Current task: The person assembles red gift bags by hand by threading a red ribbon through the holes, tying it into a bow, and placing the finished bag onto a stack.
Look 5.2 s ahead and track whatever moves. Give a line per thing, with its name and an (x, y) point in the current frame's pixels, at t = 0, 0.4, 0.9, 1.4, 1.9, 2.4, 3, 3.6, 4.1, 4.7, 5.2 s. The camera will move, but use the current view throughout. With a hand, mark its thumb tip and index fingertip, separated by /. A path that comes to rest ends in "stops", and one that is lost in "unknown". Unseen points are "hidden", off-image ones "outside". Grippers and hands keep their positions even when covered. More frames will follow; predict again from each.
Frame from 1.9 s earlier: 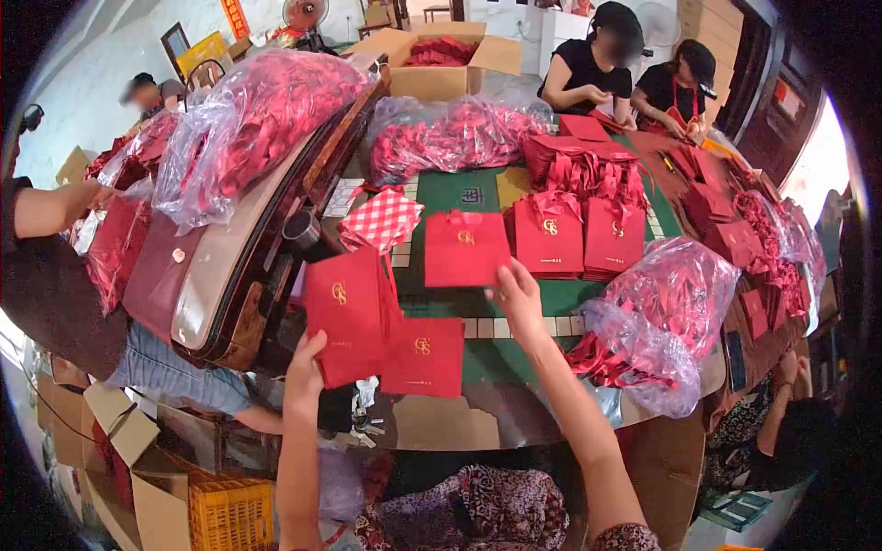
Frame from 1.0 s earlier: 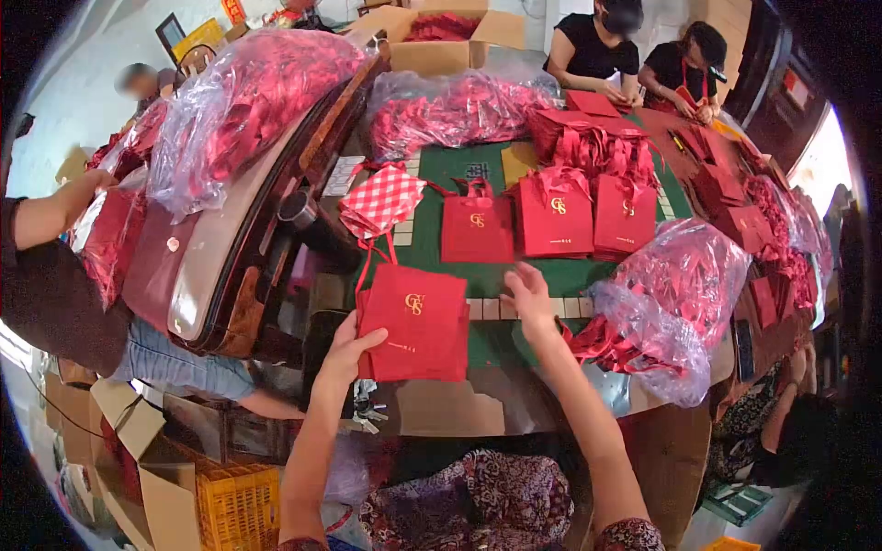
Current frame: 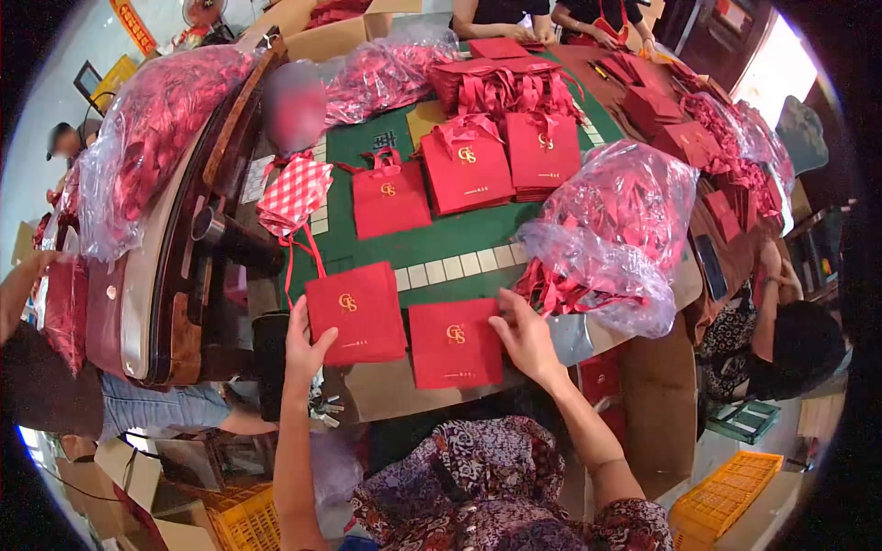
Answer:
red paper gift bag with gold logo: (456, 343) (455, 342) (463, 342) (470, 381) (473, 385) (475, 390) (468, 394) (463, 397) (461, 382) (441, 378) (441, 378)
red ribbon: hidden (524, 316) (527, 307) (527, 333) (524, 336) (524, 336) (514, 327) (487, 385) (482, 368) (469, 351) (464, 375)
left hand: (336, 331)/(309, 294) (334, 326)/(326, 308) (465, 334)/(454, 298) (469, 370)/(464, 339) (468, 368)/(468, 353) (465, 373)/(469, 359) (467, 376)/(462, 367) (476, 396)/(470, 387) (465, 364)/(455, 355) (497, 401)/(484, 368) (438, 410)/(434, 404)
right hand: (495, 318)/(501, 300) (535, 323)/(534, 313) (519, 328)/(523, 323) (487, 359)/(491, 354) (484, 361)/(490, 358) (479, 364)/(487, 362) (479, 360)/(479, 355) (474, 350)/(476, 348) (501, 384)/(504, 378) (469, 362)/(473, 359) (494, 352)/(501, 342)

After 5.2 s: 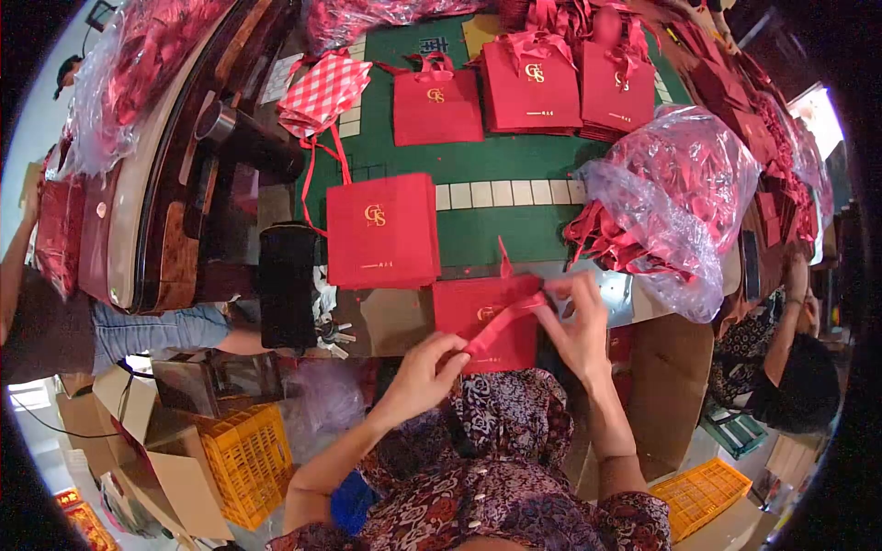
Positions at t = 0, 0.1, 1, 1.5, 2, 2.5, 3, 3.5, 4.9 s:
red paper gift bag with gold logo: (482, 325) (482, 325) (501, 324) (502, 325) (514, 319) (516, 322) (511, 342) stops
red ribbon: (502, 321) (496, 322) (556, 284) (555, 286) (548, 268) (560, 281) (504, 309) (513, 339) (513, 311)
left hand: (465, 357)/(461, 349) (464, 350)/(460, 344) (477, 320)/(465, 282) (483, 315)/(478, 290) (475, 304)/(471, 298) (478, 307)/(478, 297) (493, 321)/(489, 310) (498, 333)/(498, 329) (509, 285)/(504, 281)
right hand: (541, 301)/(551, 290) (508, 336)/(516, 320) (509, 312)/(512, 305) (499, 307)/(506, 302) (491, 308)/(500, 306) (502, 313)/(506, 306) (515, 304)/(515, 294) (506, 316)/(509, 311) (527, 285)/(530, 277)

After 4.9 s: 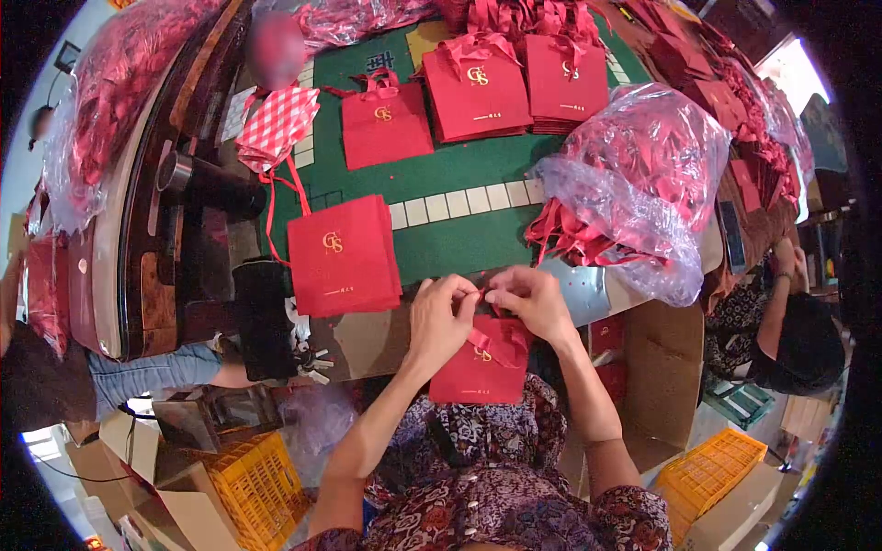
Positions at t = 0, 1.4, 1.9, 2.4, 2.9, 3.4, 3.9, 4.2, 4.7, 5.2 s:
red paper gift bag with gold logo: (480, 358) (472, 380) (469, 336) (475, 340) (475, 345) (476, 348) (478, 350) (476, 353) (471, 352) (479, 351)
red ribbon: (482, 320) (511, 301) (486, 275) (458, 274) stops
red ribbon: hidden hidden hidden (558, 281) (531, 288) (533, 275) (536, 272) (536, 277) (518, 339) (514, 325)
left hand: (473, 295)/(468, 292) (449, 385)/(438, 347) (471, 375)/(481, 334) (489, 339)/(500, 303) (479, 324)/(475, 299) (476, 324)/(478, 306) (474, 326)/(477, 308) (471, 329)/(477, 313) (490, 339)/(492, 331) (500, 346)/(495, 341)
right hand: (492, 292)/(495, 284) (531, 270)/(527, 267) (547, 272)/(544, 261) (536, 325)/(542, 315) (497, 354)/(499, 345) (495, 321)/(502, 314) (493, 322)/(500, 315) (484, 324)/(491, 314) (503, 324)/(503, 318) (511, 269)/(509, 271)

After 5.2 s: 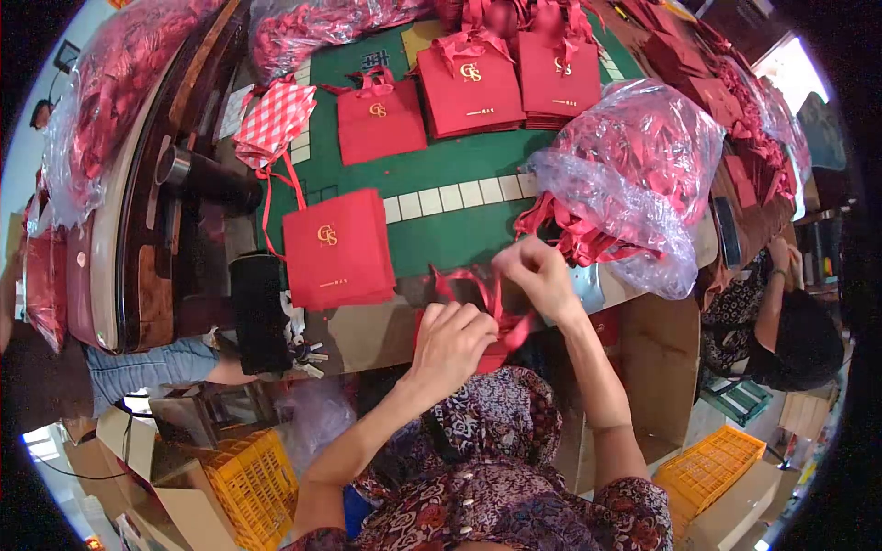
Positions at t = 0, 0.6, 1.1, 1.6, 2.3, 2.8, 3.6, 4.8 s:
red paper gift bag with gold logo: (471, 342) (476, 323) (460, 321) (460, 321) (463, 323) (463, 331) (469, 331) (469, 343)
red ribbon: (507, 317) (514, 317) (490, 335) (474, 326) (461, 305) (466, 310) (466, 300) (482, 309)
left hand: (493, 337)/(488, 333) (482, 276)/(478, 260) (496, 369)/(495, 353) (455, 355)/(452, 340) (443, 313)/(435, 276) (448, 312)/(445, 296) (458, 315)/(446, 299) (449, 314)/(444, 302)
right hand: (504, 261)/(501, 263) (515, 318)/(522, 315) (484, 305)/(489, 300) (474, 357)/(472, 335) (464, 308)/(471, 302) (466, 313)/(477, 311) (473, 316)/(477, 304) (499, 280)/(504, 274)

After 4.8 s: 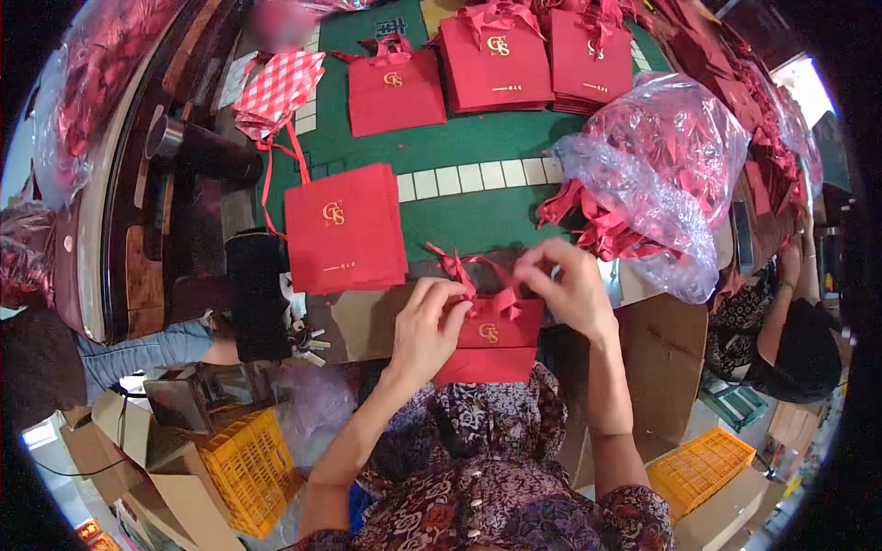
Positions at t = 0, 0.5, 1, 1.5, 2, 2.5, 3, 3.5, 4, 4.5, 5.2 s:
red paper gift bag with gold logo: (489, 340) (488, 345) (490, 343) (495, 337) (505, 330) (500, 345) (479, 319) (379, 86) (391, 97) stops
red paper gift bag with gold logo: (342, 229) (342, 229) (342, 229) (342, 229) (342, 229) (342, 229) (342, 229) (342, 229) (342, 229) (350, 238) (411, 283)
red ribbon: (474, 259) (474, 259) (489, 260) (497, 265) (507, 270) (519, 276) hidden hidden hidden hidden hidden
red ribbon: (502, 302) (489, 327) (507, 310) (503, 319) (511, 298) (530, 256) (492, 268) (376, 41) (384, 56) stops
red ribbon: hidden hidden hidden hidden hidden hidden hidden hidden (550, 212) (529, 223) (560, 265)
left hand: (466, 305)/(461, 293) (469, 299)/(454, 277) (480, 282)/(465, 271) (486, 283)/(481, 280) (497, 289)/(489, 264) (497, 352)/(480, 305) (461, 307)/(442, 266) (331, 65)/(312, 59) (357, 104)/(338, 85) (363, 208)/(352, 189) (445, 251)/(427, 223)
right hand: (521, 272)/(527, 266) (515, 345)/(515, 334) (521, 267)/(532, 263) (500, 279)/(503, 273) (520, 263)/(519, 270) (549, 217)/(551, 227) (559, 232)/(553, 218) (543, 254)/(544, 244) (544, 255)/(545, 245) (535, 243)/(543, 237) (523, 311)/(515, 298)

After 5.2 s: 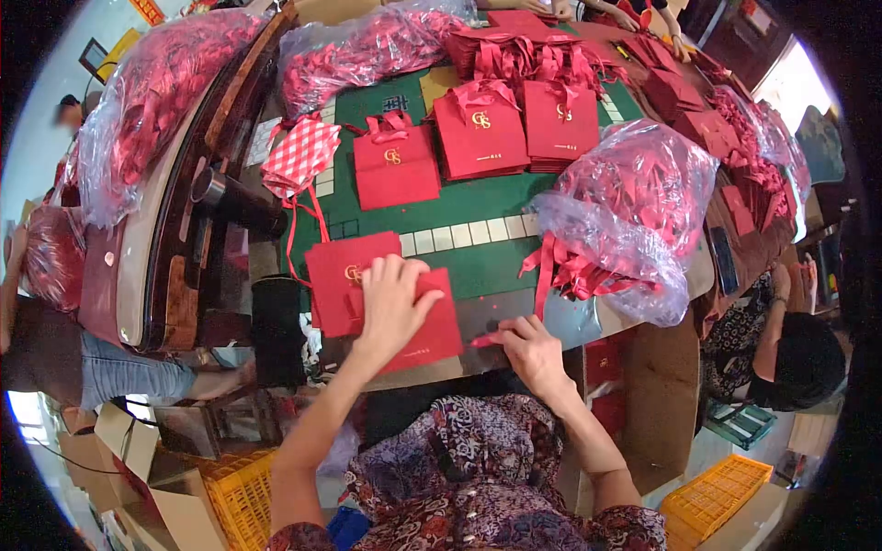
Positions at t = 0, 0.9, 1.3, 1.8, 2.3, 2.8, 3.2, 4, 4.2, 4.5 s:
red paper gift bag with gold logo: (411, 321) (468, 355) (475, 365) (474, 363) (470, 371) (462, 381) (441, 365) (474, 357) (471, 341) (474, 337)
red ribbon: (537, 303) (549, 286) (532, 292) (534, 288) (522, 302) (492, 353) (502, 347) (495, 329) (496, 320) (510, 331)
left hand: (438, 294)/(423, 271) (486, 331)/(483, 306) (482, 334)/(476, 313) (478, 332)/(480, 315) (474, 343)/(479, 332) (474, 348)/(466, 339) (485, 347)/(489, 335) (482, 322)/(476, 315) (476, 301)/(471, 295) (486, 312)/(478, 296)
right hand: (507, 344)/(499, 333) (522, 319)/(525, 314) (500, 334)/(504, 326) (494, 333)/(503, 332) (482, 343)/(494, 344) (488, 340)/(489, 335) (497, 330)/(492, 323) (521, 277)/(515, 282) (521, 339)/(525, 332) (509, 318)/(507, 314)

